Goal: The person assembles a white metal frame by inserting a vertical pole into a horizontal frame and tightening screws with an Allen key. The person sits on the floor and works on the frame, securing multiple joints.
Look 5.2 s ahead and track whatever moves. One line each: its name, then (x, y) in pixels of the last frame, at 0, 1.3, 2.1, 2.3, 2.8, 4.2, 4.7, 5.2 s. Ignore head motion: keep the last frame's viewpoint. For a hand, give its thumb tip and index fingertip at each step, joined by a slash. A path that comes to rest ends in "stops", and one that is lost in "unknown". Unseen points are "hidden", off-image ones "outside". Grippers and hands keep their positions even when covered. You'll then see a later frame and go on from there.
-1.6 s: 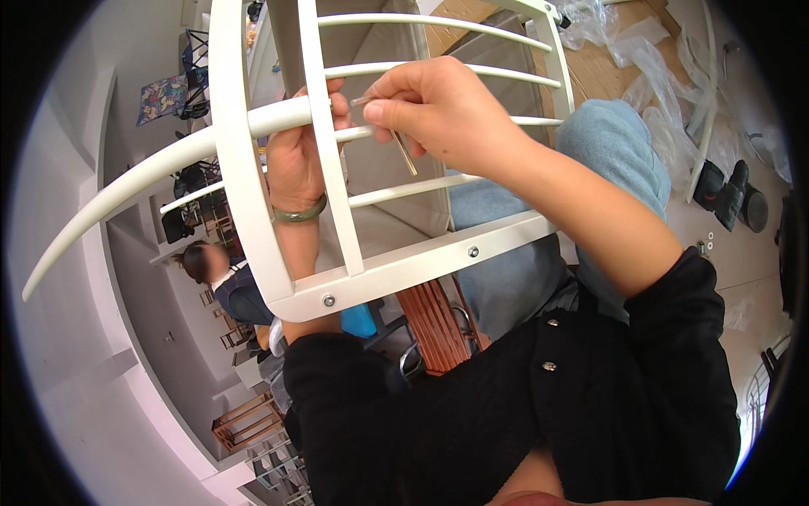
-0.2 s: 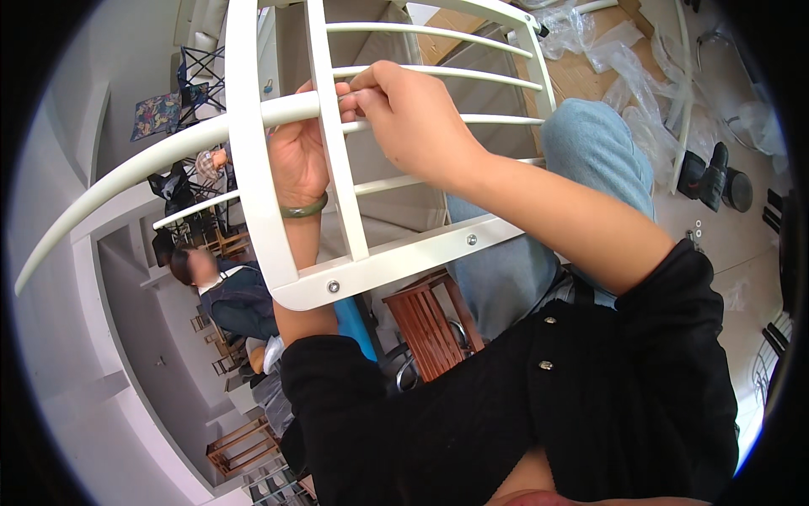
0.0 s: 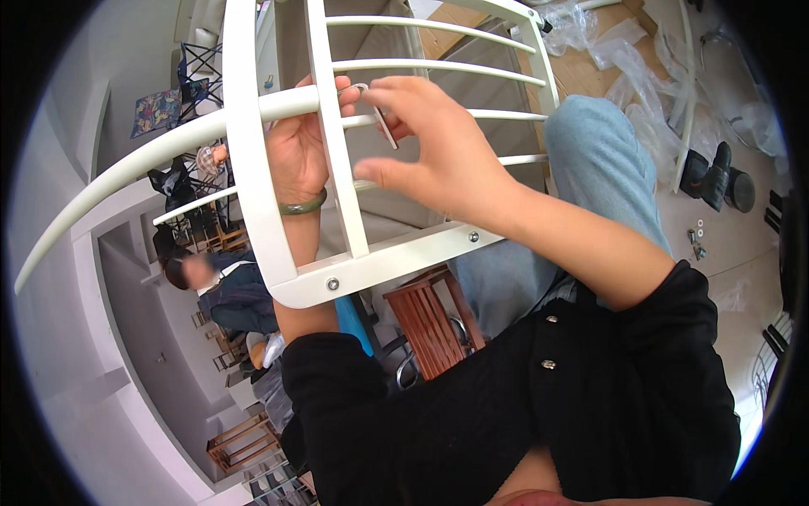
white metal crib frame with fabric liner: (386, 145) (385, 152) (387, 150) (386, 151) (388, 148) (381, 159) (381, 160) (379, 165)
metal Allen key: (382, 123) (374, 132) (366, 101) (370, 109) (370, 71) (367, 106) stops
right hand: (376, 149)/(366, 112) (366, 136)/(358, 104) (360, 120)/(352, 97) (358, 127)/(352, 97) (357, 43)/(372, 62) (377, 130)/(372, 119) stops

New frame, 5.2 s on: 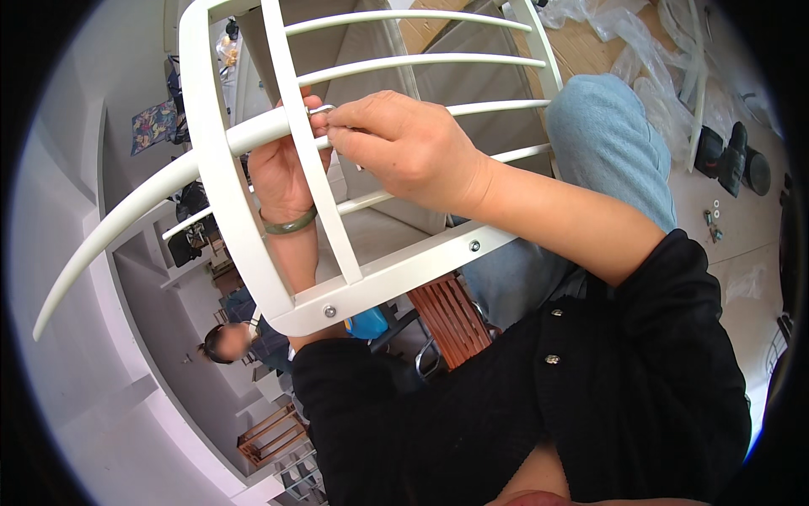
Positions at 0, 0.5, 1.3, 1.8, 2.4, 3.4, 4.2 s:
metal Allen key: (339, 124) (339, 118) (339, 117) (334, 111) (330, 108) (345, 124) (354, 138)

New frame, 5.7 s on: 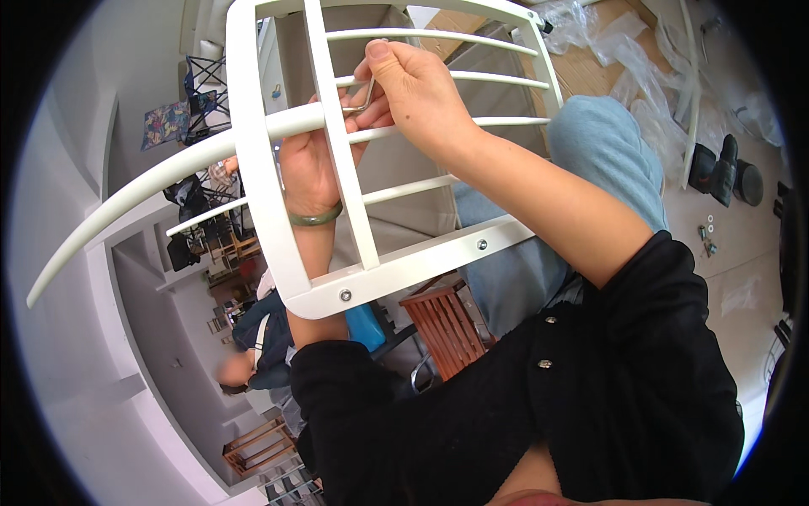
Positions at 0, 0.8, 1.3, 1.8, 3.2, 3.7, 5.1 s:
white metal crib frame with fabric liner: (398, 158) (410, 144) (390, 157) (380, 163) stops
long white pole: (171, 167) (162, 164) (151, 182) (160, 174) (170, 169) (166, 160) (174, 167)
metal Allen key: (370, 89) (384, 64) (373, 78) (377, 73) (370, 80) (379, 70) (364, 79)
left hand: (308, 103)/(343, 87) (323, 95)/(354, 82) (240, 157)/(244, 120) (125, 153)/(151, 166) (107, 194)/(141, 194) (127, 149)/(147, 161) (114, 173)/(143, 188)
right hand: (371, 42)/(359, 85) (365, 33)/(382, 64) (368, 55)/(367, 76) (367, 47)/(372, 67) (362, 53)/(359, 74) (369, 46)/(364, 73) (356, 52)/(357, 75)

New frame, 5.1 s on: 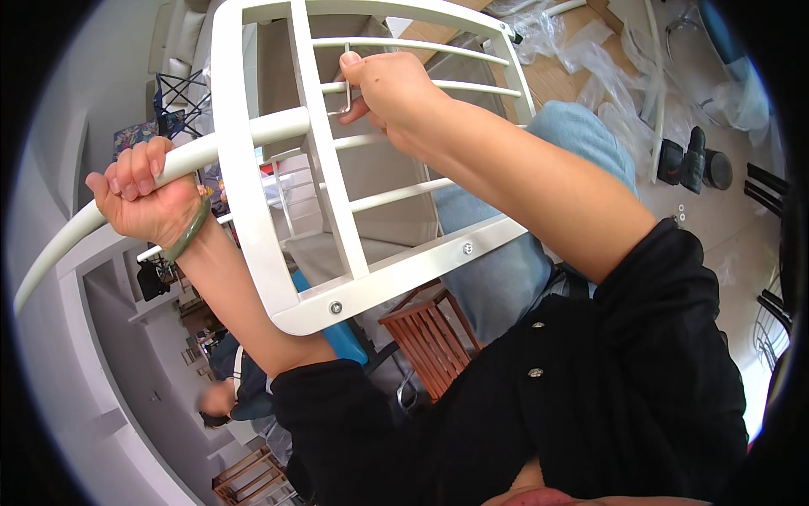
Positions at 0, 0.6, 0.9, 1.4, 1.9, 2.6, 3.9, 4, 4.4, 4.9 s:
white metal crib frame with fabric liner: (373, 164) (380, 155) (380, 160) (368, 169) (387, 178) (435, 91) (513, 53) (512, 53) (513, 53) (510, 66)
long white pole: (152, 173) (143, 166) (152, 165) (152, 154) (126, 215) (258, 63) (375, 8) (371, 10) (364, 14) outside
metal Allen key: (348, 86) (352, 80) (357, 82) (359, 57) (429, 44) hidden (651, 209) stops
left hand: (90, 176)/(119, 194) (98, 154)/(122, 166) (101, 155)/(122, 187) (114, 166)/(140, 159) (280, 280)/(300, 236) (368, 139)/(363, 126) (516, 123)/(502, 116) (514, 124)/(501, 117) (515, 125)/(503, 120) (525, 116)/(516, 114)
right hand: (343, 57)/(342, 81) (346, 53)/(344, 77) (350, 53)/(346, 78) (353, 68)/(357, 64) (443, 56)/(438, 52) (640, 232)/(642, 224) (668, 233)/(672, 235) (664, 228)/(670, 226) (662, 221)/(663, 229) (681, 219)/(675, 230)

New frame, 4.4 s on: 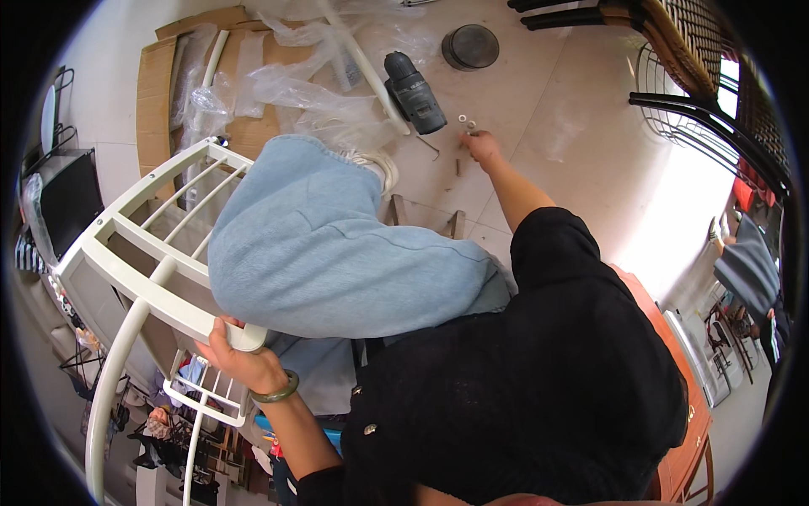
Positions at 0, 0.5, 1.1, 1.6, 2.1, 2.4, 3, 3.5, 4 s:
white metal crib frame with fabric liner: (171, 253) (179, 267) (191, 345) (203, 350) (190, 339) (187, 336) (190, 342) stops
long white pole: (111, 371) (102, 371) (101, 470) hidden hidden hidden hidden hidden hidden
small gray caster fittings: (470, 132) (475, 147) (407, 449) hidden hidden hidden hidden hidden hidden
left hand: (214, 322)/(210, 318) (212, 310)/(210, 307) (234, 280)/(210, 261) (256, 275)/(218, 244) (259, 259)/(225, 226) (259, 253)/(225, 224) (259, 264)/(220, 235) stops
right hand: (458, 136)/(466, 139) (468, 126)/(470, 141) (511, 245)/(423, 193) unknown

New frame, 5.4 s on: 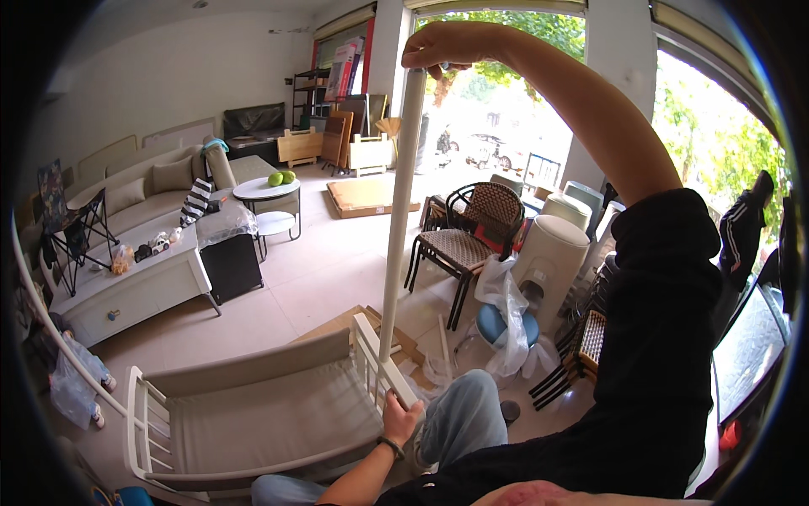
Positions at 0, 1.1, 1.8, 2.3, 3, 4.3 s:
white metal crib frame with fabric liner: (265, 406) (350, 396) (358, 392) (356, 392) (356, 390) (262, 412)
left hand: (421, 403)/(398, 390) (405, 403)/(389, 389) (402, 406)/(387, 391) (404, 405)/(387, 390) (403, 407)/(390, 393) (419, 402)/(399, 391)
right hand: (397, 61)/(423, 73) (382, 75)/(399, 79) (429, 108)/(441, 110) (461, 121)/(470, 121) (766, 270)/(764, 273) (419, 66)/(407, 65)

